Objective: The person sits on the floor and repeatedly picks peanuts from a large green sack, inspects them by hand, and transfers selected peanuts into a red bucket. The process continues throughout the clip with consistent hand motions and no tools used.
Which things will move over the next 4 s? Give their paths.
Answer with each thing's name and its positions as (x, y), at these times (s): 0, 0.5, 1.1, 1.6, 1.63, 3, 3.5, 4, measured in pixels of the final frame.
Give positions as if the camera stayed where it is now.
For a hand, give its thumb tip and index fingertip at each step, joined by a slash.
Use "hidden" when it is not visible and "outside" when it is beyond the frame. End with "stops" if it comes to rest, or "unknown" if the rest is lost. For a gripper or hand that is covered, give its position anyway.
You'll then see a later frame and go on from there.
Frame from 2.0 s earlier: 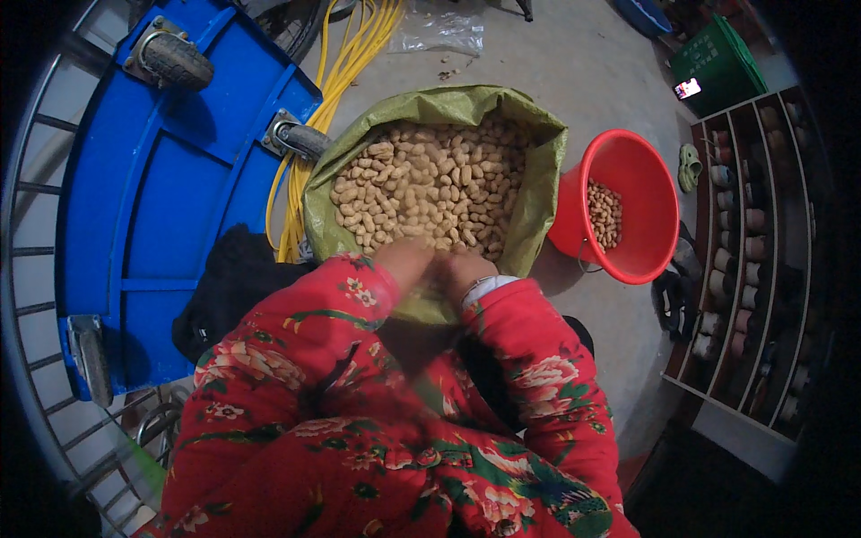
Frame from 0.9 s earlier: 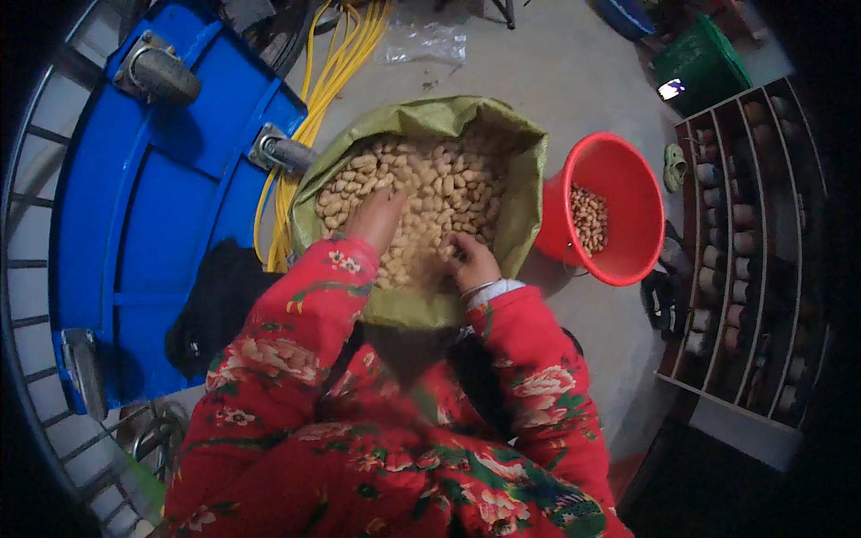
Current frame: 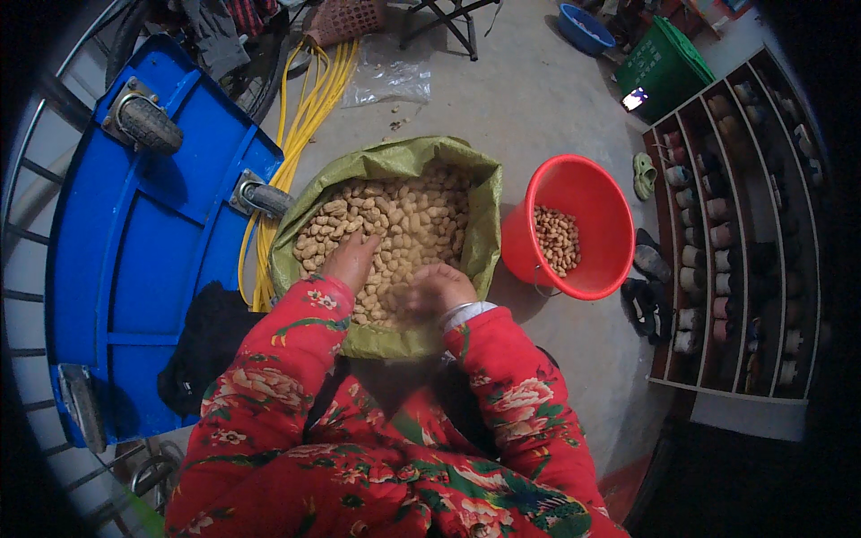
handful of peanuts: (421, 292) (427, 289) (431, 286) (435, 285) (435, 285) hidden hidden (437, 270)
handful of peanuts: hidden hidden hidden hidden hidden hidden (328, 264) (367, 249)
left hand: (366, 258)/(372, 243) (364, 260)/(371, 245) (376, 221)/(372, 209) (371, 278)/(385, 255) (371, 280)/(385, 256) (364, 225)/(369, 236) (320, 223)/(334, 249) (363, 221)/(379, 238)
right hand: (423, 277)/(421, 272) (426, 278)/(423, 267) (440, 250)/(423, 258) (435, 268)/(430, 256) (435, 268)/(431, 255) (415, 309)/(414, 302) (413, 317)/(412, 312) (442, 243)/(427, 246)

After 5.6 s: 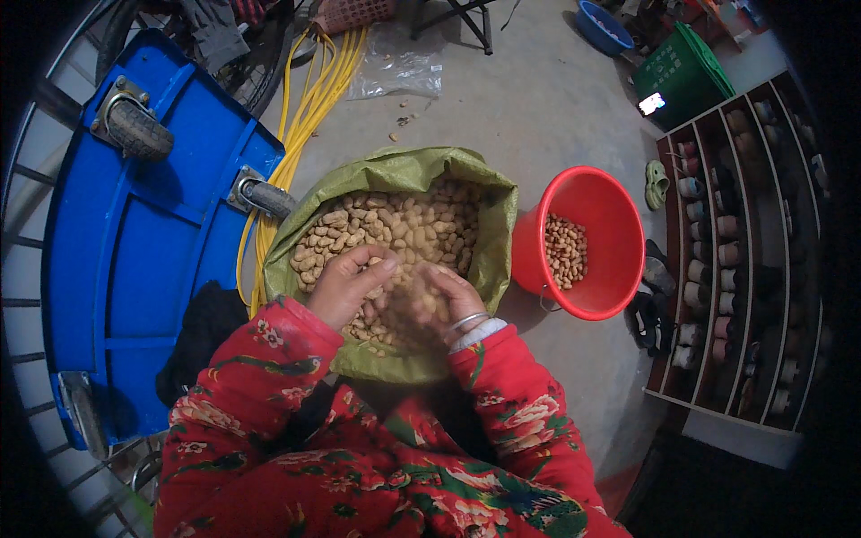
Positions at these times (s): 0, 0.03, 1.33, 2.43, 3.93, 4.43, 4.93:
handful of peanuts: (426, 301) (426, 301) (417, 319) (422, 303) (422, 312) (449, 298) (449, 302)
handful of peanuts: (375, 276) (375, 276) (390, 290) (373, 266) (382, 263) (351, 256) hidden
left hand: (389, 261)/(394, 265) (389, 262)/(394, 264) (407, 299)/(401, 272) (387, 263)/(392, 257) (384, 270)/(397, 245) (364, 240)/(365, 242) (377, 270)/(376, 268)
right hand: (433, 268)/(421, 268) (432, 269)/(421, 269) (411, 282)/(402, 284) (426, 274)/(424, 271) (428, 270)/(400, 275) (454, 265)/(450, 269) (445, 273)/(449, 276)

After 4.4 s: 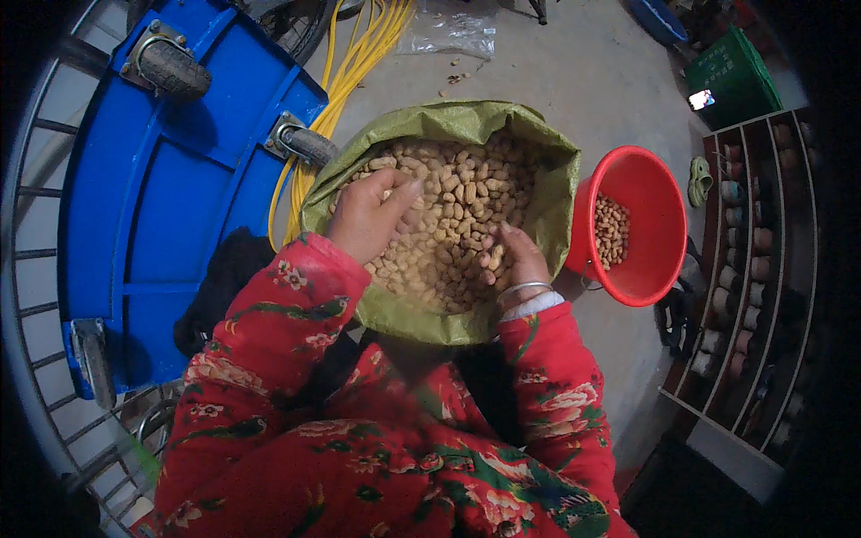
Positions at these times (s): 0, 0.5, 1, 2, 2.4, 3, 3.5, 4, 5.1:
handful of peanuts: (495, 261) (494, 265) hidden hidden hidden (477, 272) (482, 270) (478, 271) (460, 278)
handful of peanuts: (400, 204) hidden hidden hidden (402, 230) hidden hidden hidden hidden
left hand: (415, 188)/(415, 192) (423, 224)/(421, 221) (424, 266)/(423, 262) (425, 256)/(430, 241) (411, 199)/(415, 203) (402, 276)/(416, 262) (410, 283)/(417, 274) (409, 293)/(408, 282) (461, 280)/(471, 258)
right hand: (504, 227)/(499, 230) (493, 234)/(496, 238) (512, 245)/(509, 247) (466, 272)/(468, 265) (443, 277)/(451, 271) (486, 245)/(473, 235) (485, 240)/(483, 235) (489, 241)/(481, 235) (482, 231)/(448, 232)

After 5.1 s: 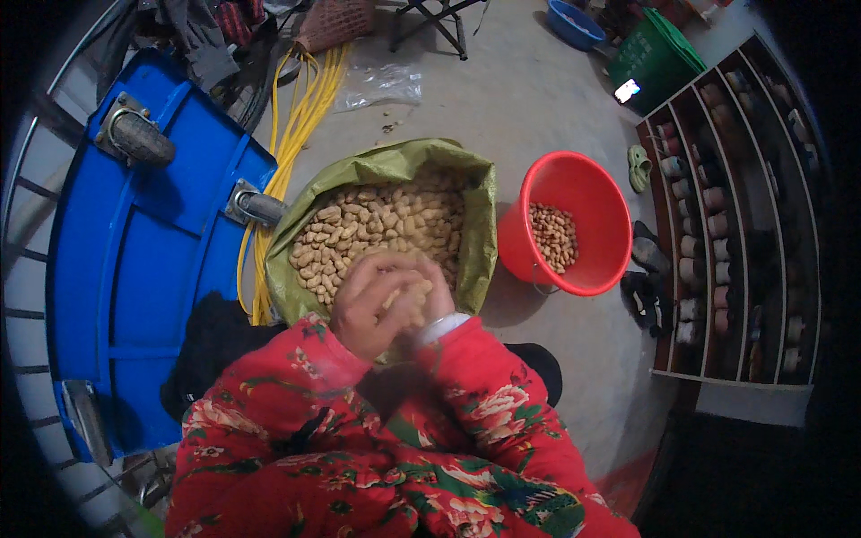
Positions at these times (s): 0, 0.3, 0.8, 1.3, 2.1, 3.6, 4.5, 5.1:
handful of peanuts: (410, 299) (541, 238) hidden hidden hidden hidden hidden hidden
left hand: (406, 295)/(411, 275) (381, 267)/(384, 255) (376, 257)/(377, 239) (443, 252)/(452, 228) (371, 311)/(391, 288) (325, 267)/(331, 246) (351, 288)/(372, 272) (367, 279)/(363, 269)
right hand: (425, 257)/(396, 263) (568, 209)/(553, 211) (518, 276)/(499, 271) (459, 257)/(466, 231) (452, 278)/(457, 254) (403, 322)/(391, 306) (441, 290)/(439, 265) (394, 311)/(396, 304)

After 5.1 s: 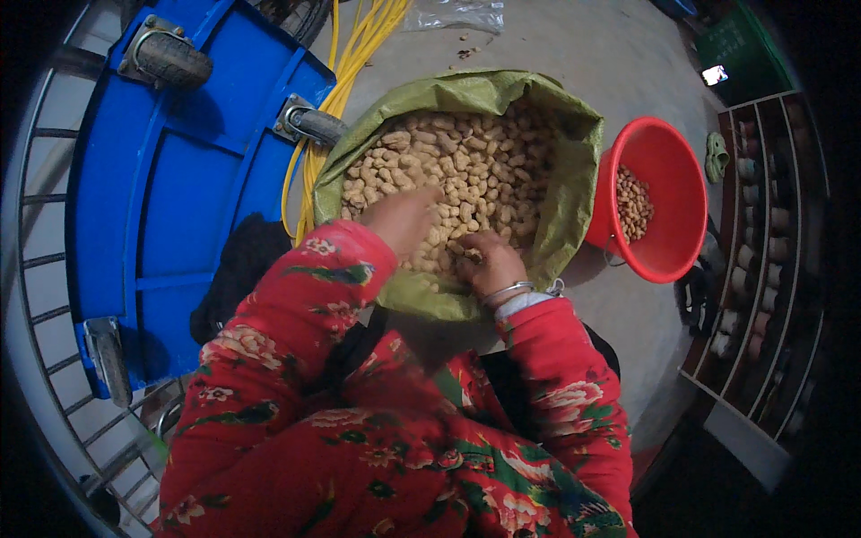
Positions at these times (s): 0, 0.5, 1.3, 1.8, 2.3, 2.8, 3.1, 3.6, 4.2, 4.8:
handful of peanuts: hidden hidden (495, 249) (485, 248) (475, 247) (466, 245) (498, 247) (504, 258) (698, 231) hidden
handful of peanuts: hidden (429, 202) (413, 205) (401, 207) (423, 207) (444, 207) (456, 208) hidden hidden hidden
left hand: (431, 218)/(428, 205) (438, 211)/(438, 191) (394, 227)/(401, 215) (408, 169)/(422, 182) (411, 219)/(415, 201) (425, 234)/(422, 225) (464, 218)/(463, 196) (514, 261)/(526, 237) (466, 197)/(468, 185) (436, 238)/(458, 211)
right hand: (458, 259)/(460, 251) (457, 280)/(458, 269) (504, 215)/(496, 220) (464, 240)/(458, 225) (429, 255)/(429, 240) (462, 244)/(463, 235) (514, 215)/(490, 211) (510, 218)/(478, 215) (732, 229)/(717, 198) (682, 267)/(662, 261)

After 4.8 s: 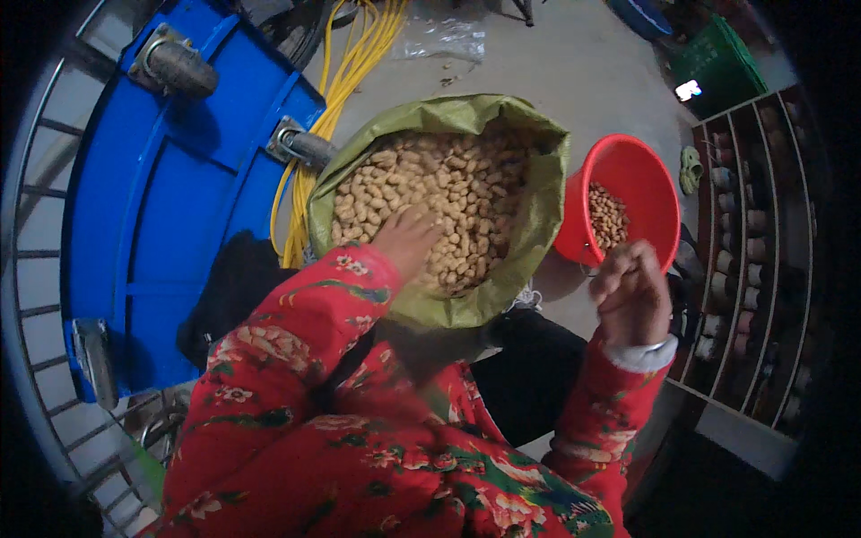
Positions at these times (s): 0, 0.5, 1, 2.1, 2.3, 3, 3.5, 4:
handful of peanuts: hidden hidden hidden (394, 195) (390, 204) (422, 230) (431, 221) (427, 219)
handful of peanuts: hidden hidden hidden hidden hidden (468, 234) (493, 213) (502, 237)
left hand: (419, 252)/(441, 226) (401, 239)/(410, 232) (405, 236)/(426, 214) (400, 192)/(403, 166) (399, 202)/(405, 172) (430, 229)/(439, 210) (436, 217)/(443, 201) (428, 209)/(440, 195)
right hand: (650, 255)/(630, 252) (492, 248)/(488, 248) (471, 236)/(475, 221) (451, 241)/(453, 231) (476, 220)/(479, 212) (473, 226)/(464, 203) (510, 219)/(490, 178) (506, 211)/(493, 191)

